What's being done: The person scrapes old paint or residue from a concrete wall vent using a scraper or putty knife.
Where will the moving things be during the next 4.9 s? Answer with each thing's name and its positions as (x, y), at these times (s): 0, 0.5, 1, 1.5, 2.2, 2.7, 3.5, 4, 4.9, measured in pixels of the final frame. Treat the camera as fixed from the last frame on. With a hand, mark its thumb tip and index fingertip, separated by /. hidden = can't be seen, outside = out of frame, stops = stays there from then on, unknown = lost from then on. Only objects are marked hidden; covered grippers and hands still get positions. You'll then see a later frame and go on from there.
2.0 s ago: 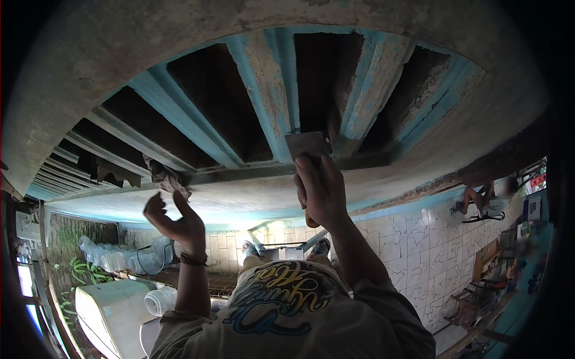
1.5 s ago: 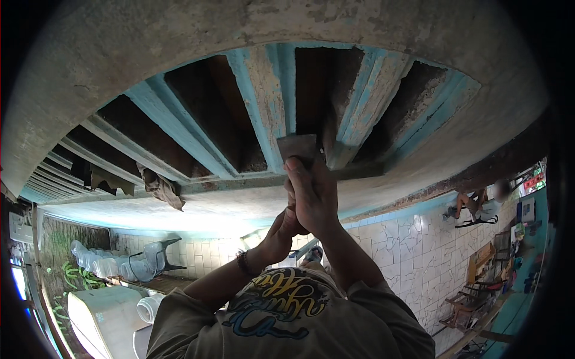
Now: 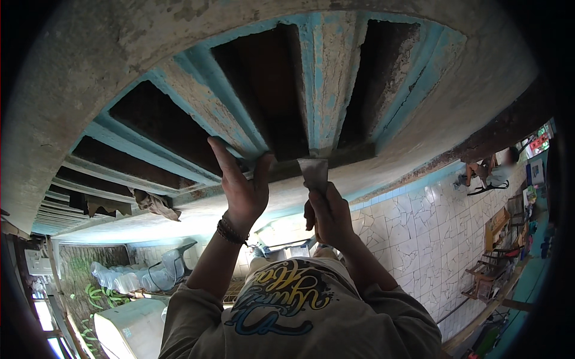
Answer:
putty knife with orange wooden handle: (315, 184) (337, 177) (336, 155) (337, 161) (294, 182) (287, 156) (283, 72) (296, 64) (210, 60)
left hand: (267, 158)/(209, 138) (310, 200)/(304, 177) (327, 169)/(328, 160) (324, 162)/(337, 172) (284, 208)/(299, 197) (286, 213)/(294, 198) unknown
right hand: (312, 194)/(307, 193) (327, 183)/(326, 184) (335, 159)/(323, 163) (337, 166)/(327, 165) (293, 189)/(291, 190) (277, 166)/(278, 164) (260, 82)/(254, 84) (258, 84)/(257, 73) (202, 110)/(218, 91)

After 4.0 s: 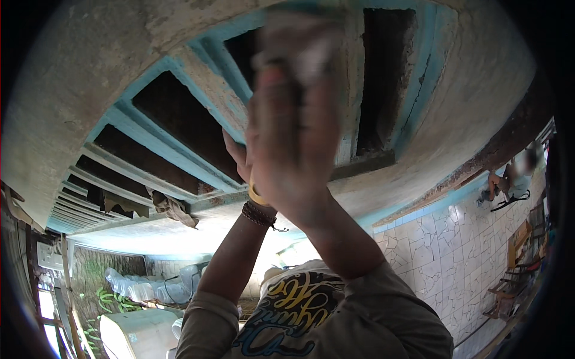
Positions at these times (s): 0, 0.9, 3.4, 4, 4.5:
putty knife with orange wooden handle: (299, 61) (220, 58) (216, 119) (211, 109) (196, 110)
right hand: (265, 80)/(265, 72) (213, 104)/(228, 86) (219, 148)/(222, 92) (218, 136)/(223, 82) (208, 145)/(214, 89)

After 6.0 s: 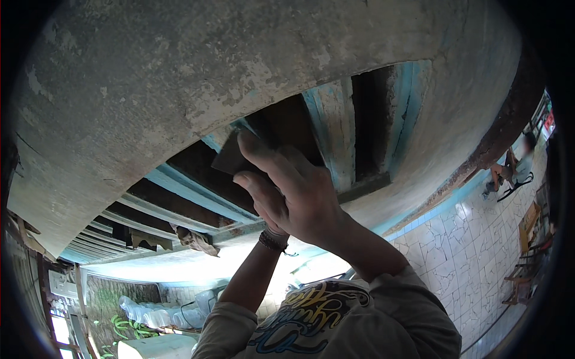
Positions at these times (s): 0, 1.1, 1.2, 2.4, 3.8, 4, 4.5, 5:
putty knife with orange wooden handle: (235, 160) (275, 189) (281, 188) (299, 164) (297, 165) (302, 190) (274, 197) (280, 200)
right hand: (254, 188)/(255, 146) (265, 211)/(272, 167) (270, 209)/(277, 167) (288, 166)/(289, 185) (285, 175)/(289, 173) (291, 195)/(299, 185) (273, 216)/(287, 190) (269, 220)/(284, 192)

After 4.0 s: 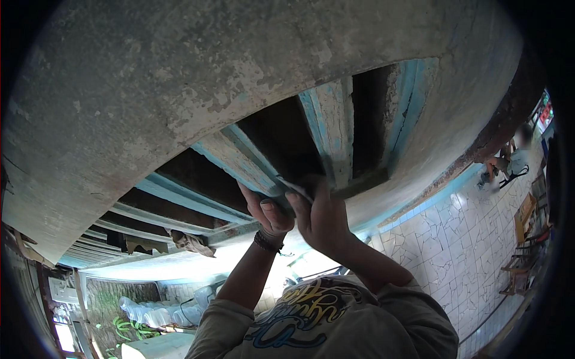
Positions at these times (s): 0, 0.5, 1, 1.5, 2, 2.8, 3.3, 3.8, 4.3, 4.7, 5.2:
putty knife with orange wooden handle: (297, 190) (268, 198) (274, 202) (258, 191) (235, 194) (277, 204) (263, 194) (304, 188) (301, 181) (298, 175) (295, 171)
left hand: (265, 207)/(235, 169) (259, 210)/(247, 172) (243, 195)/(256, 173) (254, 192)/(257, 170) (245, 202)/(263, 176) (256, 224)/(249, 174) (256, 219)/(255, 180) (256, 224)/(249, 169) (257, 225)/(250, 171) (260, 222)/(252, 171) (259, 219)/(254, 169)
right hand: (286, 196)/(293, 184) (267, 217)/(281, 191) (264, 223)/(279, 193) (257, 216)/(267, 187) (238, 222)/(248, 187) (272, 221)/(285, 198) (262, 219)/(275, 190) (300, 196)/(314, 169) (291, 190)/(297, 179) (290, 186)/(295, 175) (285, 180)/(291, 169)

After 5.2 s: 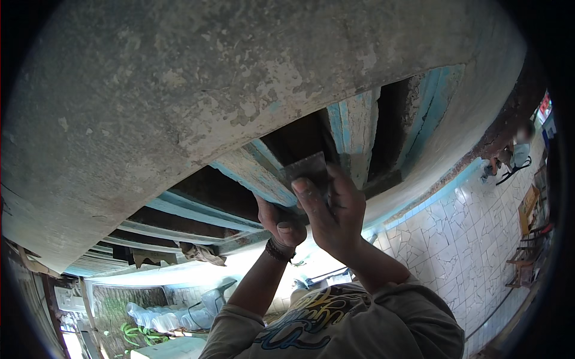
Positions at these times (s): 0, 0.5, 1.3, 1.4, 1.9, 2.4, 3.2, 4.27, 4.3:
putty knife with orange wooden handle: (310, 177) (308, 170) (296, 149) (310, 172) (320, 193) (313, 181) (321, 198) (310, 191) (309, 189)
left hand: (273, 227)/(263, 174) (282, 227)/(259, 173) (282, 218)/(252, 169) (283, 221)/(251, 170) (282, 225)/(251, 172) (280, 224)/(250, 170) (278, 227)/(250, 175) (274, 221)/(255, 178) (271, 221)/(254, 178)
right hand: (301, 187)/(305, 174) (295, 178)/(303, 158) (287, 164)/(294, 150) (301, 182)/(307, 169) (310, 195)/(315, 185) (306, 192)/(311, 182) (318, 205)/(316, 195) (310, 210)/(318, 197) (306, 207)/(314, 194)

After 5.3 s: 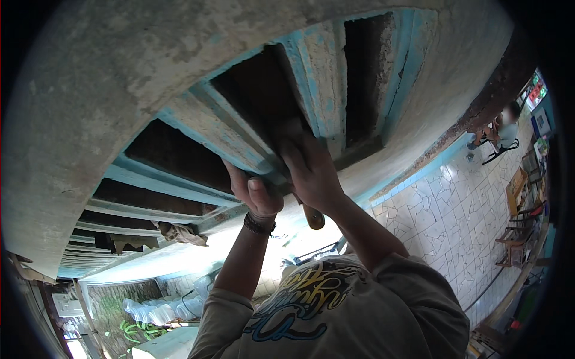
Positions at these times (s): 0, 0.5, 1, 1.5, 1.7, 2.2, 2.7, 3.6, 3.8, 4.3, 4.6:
putty knife with orange wooden handle: (301, 175) (310, 190) (295, 164) (294, 163) (303, 175) (305, 179) (312, 196) (353, 135) (363, 140) (347, 135) (335, 150)
left hand: (247, 184)/(226, 141) (258, 187)/(231, 160) (303, 214)/(329, 214) (306, 218)/(331, 222) (314, 217)/(336, 225) (316, 222)/(339, 230) (319, 230)/(338, 244) (274, 191)/(259, 183) (279, 184)/(262, 178) (279, 189)/(266, 181) (279, 189)/(267, 181)
right hand: (288, 159)/(287, 144) (301, 186)/(299, 189) (285, 159)/(280, 162) (286, 157)/(281, 161) (293, 171)/(289, 175) (298, 175)/(295, 181) (312, 192)/(308, 195) (306, 161)/(299, 151) (306, 152)/(300, 144) (300, 155)/(297, 149) (308, 169)/(296, 161)

